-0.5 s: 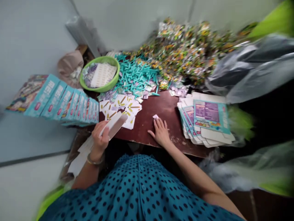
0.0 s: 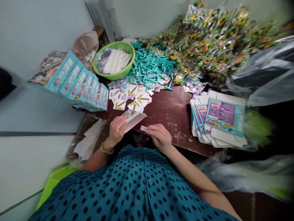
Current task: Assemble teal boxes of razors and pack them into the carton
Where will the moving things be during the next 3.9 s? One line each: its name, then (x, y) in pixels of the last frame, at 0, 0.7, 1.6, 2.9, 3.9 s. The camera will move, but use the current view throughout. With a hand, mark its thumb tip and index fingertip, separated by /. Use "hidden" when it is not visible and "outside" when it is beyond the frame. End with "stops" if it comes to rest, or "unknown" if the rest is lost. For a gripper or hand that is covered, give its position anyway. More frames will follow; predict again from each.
printed teal product box: (132, 120) (113, 113) (112, 114) (123, 115) (124, 102)
small purple sachet: (143, 128) (128, 122) (128, 122) hidden hidden
white sticker card with yellow stripes: (145, 98) (145, 98) (134, 110) (134, 109) hidden
left hand: (126, 122)/(130, 121) (105, 113)/(107, 116) (103, 115)/(106, 119) (114, 117)/(118, 113) (142, 97)/(144, 95)
right hand: (148, 134)/(142, 131) (152, 96)/(150, 96) (136, 109)/(129, 102) (132, 122)/(125, 120) (152, 97)/(150, 96)

